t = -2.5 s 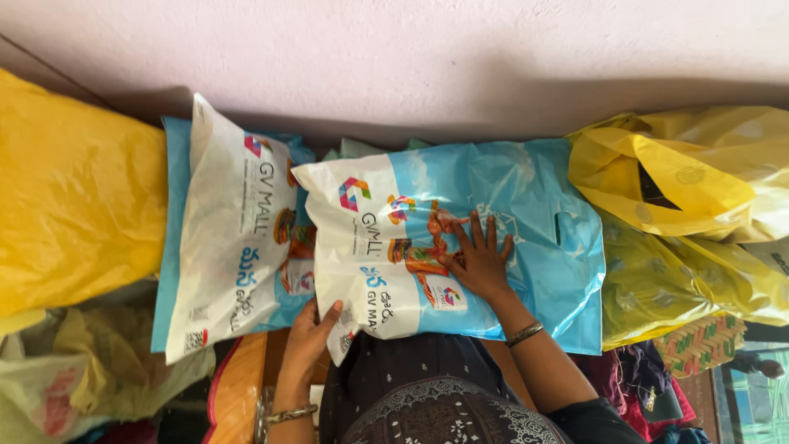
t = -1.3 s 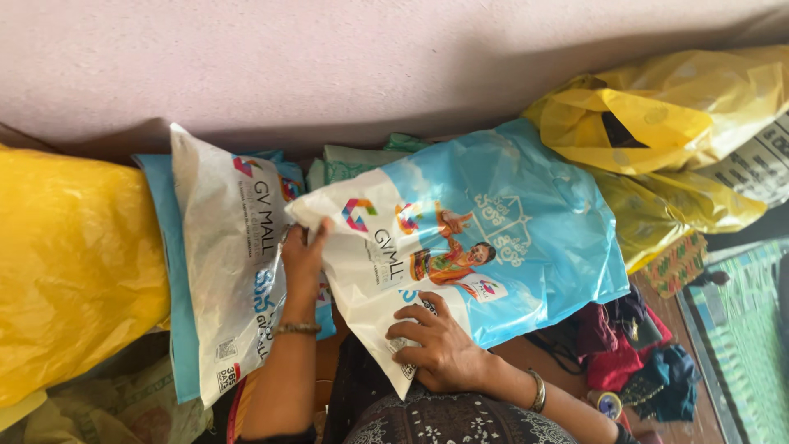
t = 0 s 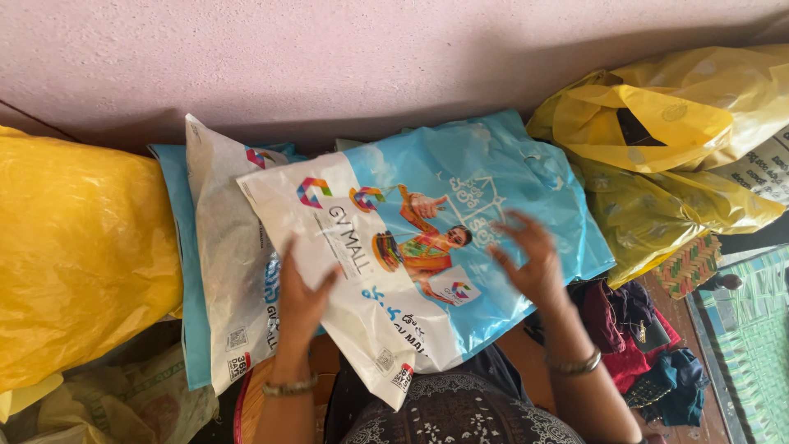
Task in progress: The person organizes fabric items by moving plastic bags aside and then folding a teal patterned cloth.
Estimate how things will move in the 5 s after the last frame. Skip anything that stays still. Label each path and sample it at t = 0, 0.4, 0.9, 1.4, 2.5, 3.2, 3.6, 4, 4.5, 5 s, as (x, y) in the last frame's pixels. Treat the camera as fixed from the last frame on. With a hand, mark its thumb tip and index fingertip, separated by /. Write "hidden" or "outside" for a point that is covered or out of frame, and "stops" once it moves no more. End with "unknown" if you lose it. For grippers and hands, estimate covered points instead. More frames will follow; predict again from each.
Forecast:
flat blue and white GV Mall plastic bag: (425, 247) (404, 238) (406, 231) (409, 233) (622, 124) outside outside outside (776, 133) (733, 144)
left hand: (340, 270)/(295, 234) (299, 277)/(290, 256) (313, 278)/(299, 256) (303, 270)/(299, 263) (433, 288)/(411, 257) (591, 195)/(564, 175) (594, 196)/(575, 183) (604, 211)/(587, 205) (591, 218)/(580, 216) (528, 268)/(520, 262)
right hand: (489, 250)/(495, 223) (474, 253)/(495, 218) (531, 247)/(572, 225) (543, 243)/(577, 220) outside outside unknown

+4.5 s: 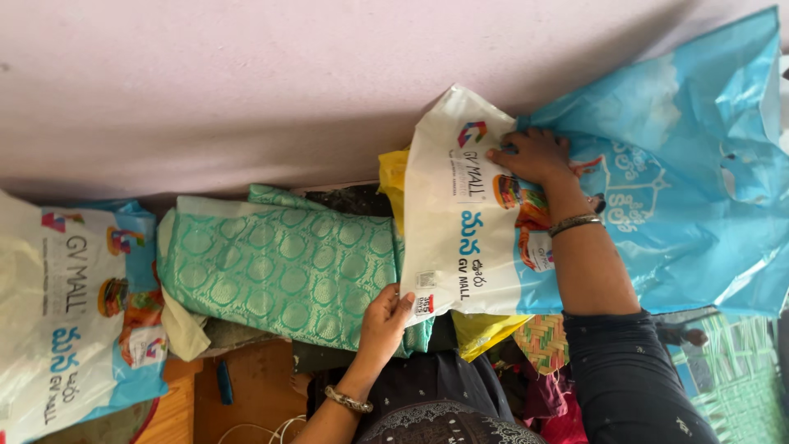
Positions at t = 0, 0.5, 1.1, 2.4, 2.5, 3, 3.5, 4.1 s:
flat blue and white GV Mall plastic bag: (598, 197) (589, 195) (551, 180) (586, 236) (594, 241) (575, 234) (455, 230) (668, 180)
left hand: (413, 295)/(415, 289) (359, 347)/(362, 338) (277, 376)/(284, 364) (398, 373)/(394, 345) (411, 374)/(406, 348) (431, 359)/(424, 338) (413, 356)/(418, 338) (451, 319)/(449, 300)
right hand: (489, 157)/(505, 143) (500, 154)/(515, 142) (478, 162)/(495, 131) (624, 321)/(672, 330) (641, 332)/(645, 324) (646, 338)/(669, 333) (444, 398)/(431, 340) (711, 327)/(738, 309)

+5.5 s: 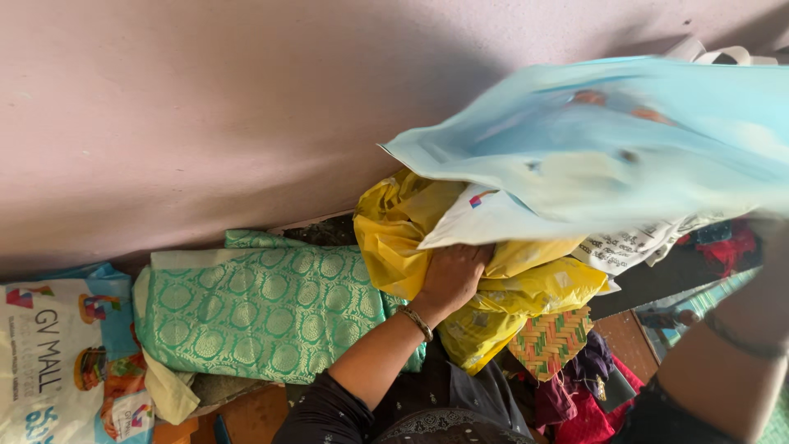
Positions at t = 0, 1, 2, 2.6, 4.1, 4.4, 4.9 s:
flat blue and white GV Mall plastic bag: (604, 148) (341, 190) stops
teal patterned cloth: (271, 308) (271, 308) (270, 337) (313, 321) (251, 329) (256, 330) (223, 351)
left hand: (479, 264)/(491, 237) (320, 378)/(301, 360) (267, 402)/(271, 387) (274, 396)/(277, 380) outside/(209, 421) outside/(203, 435) (204, 442)/(185, 434)
right hand: (763, 171)/(778, 151) (376, 336)/(370, 321) (292, 326)/(299, 301) (367, 300)/(383, 264) (329, 362)/(310, 337) (261, 399)/(235, 378) (241, 378)/(200, 370)

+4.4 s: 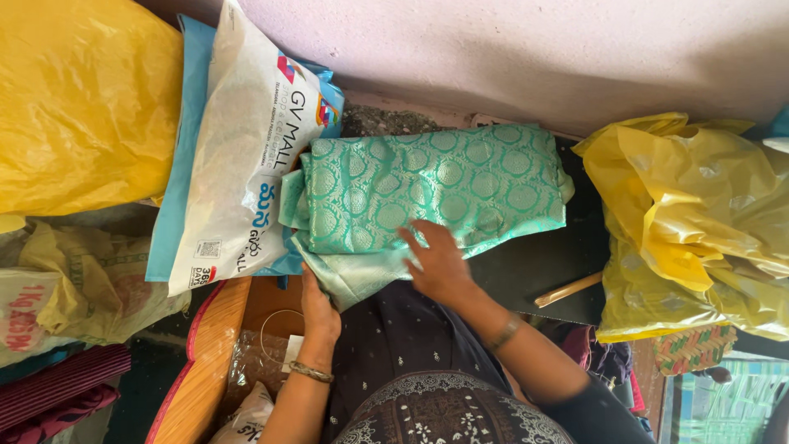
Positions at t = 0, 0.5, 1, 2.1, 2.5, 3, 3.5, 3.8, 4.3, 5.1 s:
teal patterned cloth: (425, 200) (435, 203) (444, 220) (439, 215) (435, 213) (414, 213) (441, 211) (458, 207) (470, 216) (442, 207)
left hand: (304, 267)/(313, 256) (345, 265)/(326, 248) (316, 250)/(294, 238) (379, 251)/(374, 220) (452, 271)/(439, 217) (445, 272)/(432, 212) (447, 294)/(424, 226) (391, 276)/(392, 242) (381, 267)/(382, 248) (398, 229)/(385, 187)
right hand: (410, 262)/(404, 230) (424, 236)/(404, 206) (408, 301)/(393, 265) (536, 210)/(585, 198) (543, 200)/(556, 186) (468, 218)/(486, 183) (540, 195)/(560, 167) (583, 192)/(584, 161) (598, 194)/(598, 168) (487, 250)/(495, 215)

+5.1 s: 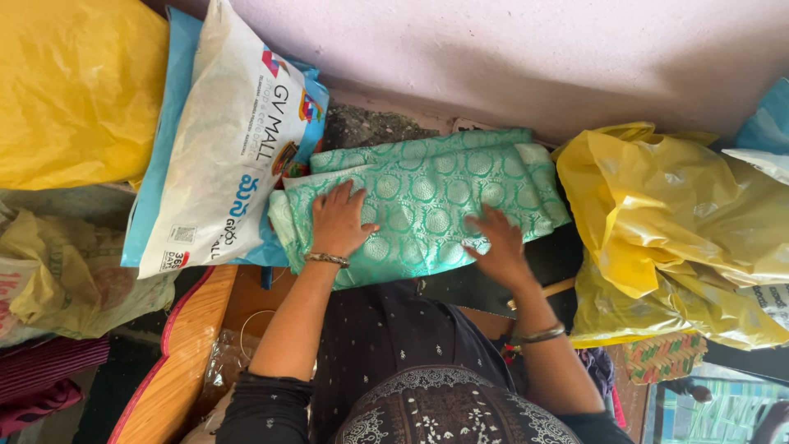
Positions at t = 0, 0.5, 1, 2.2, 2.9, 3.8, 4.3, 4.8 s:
teal patterned cloth: (419, 207) (419, 209) (422, 214) (432, 222) (428, 210) (425, 195) (421, 202) (414, 203)
left hand: (377, 229)/(362, 188) (380, 229)/(354, 181) (382, 224)/(383, 216) (385, 267)/(375, 268) (393, 280)/(379, 247) (397, 242)/(378, 210) (376, 246)/(353, 227) (366, 200)/(348, 191)
right hand: (464, 249)/(471, 215) (439, 271)/(455, 217) (459, 252)/(493, 199) (466, 298)/(440, 256) (459, 265)/(455, 240) (440, 245)/(435, 215) (434, 233)/(442, 218) (429, 196)/(427, 177)

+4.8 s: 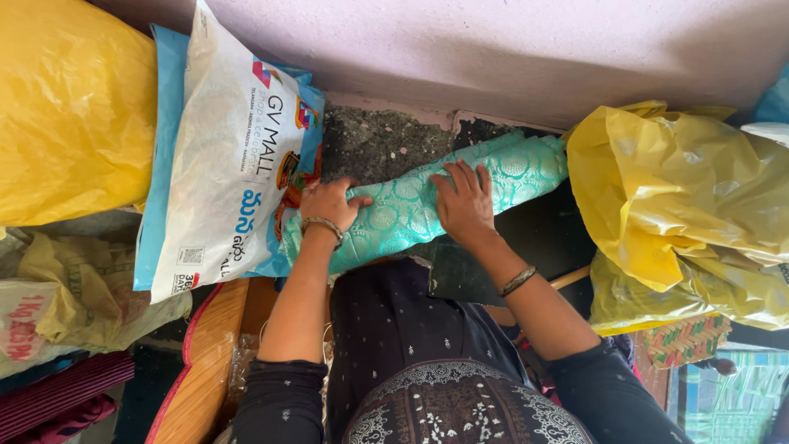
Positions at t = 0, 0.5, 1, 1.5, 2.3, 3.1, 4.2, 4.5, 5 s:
filled blue and white GV Mall plastic bag: (229, 160) (229, 160) (229, 160) (229, 160) (229, 160) (248, 160) (226, 177) (124, 242) (381, 227)
left hand: (373, 201)/(354, 191) (387, 209)/(369, 189) (400, 221)/(376, 189) (388, 212)/(364, 191) (220, 220)/(193, 209) (252, 204)/(200, 192) (148, 184)/(147, 175) (9, 169)/outside (429, 311)/(454, 256)
right hand: (437, 194)/(435, 174) (419, 209)/(416, 181) (435, 199)/(450, 162) (480, 178)/(506, 149) (389, 217)/(399, 182) (381, 214)/(393, 181) (386, 212)/(396, 178) (388, 217)/(397, 182) (348, 280)/(337, 225)

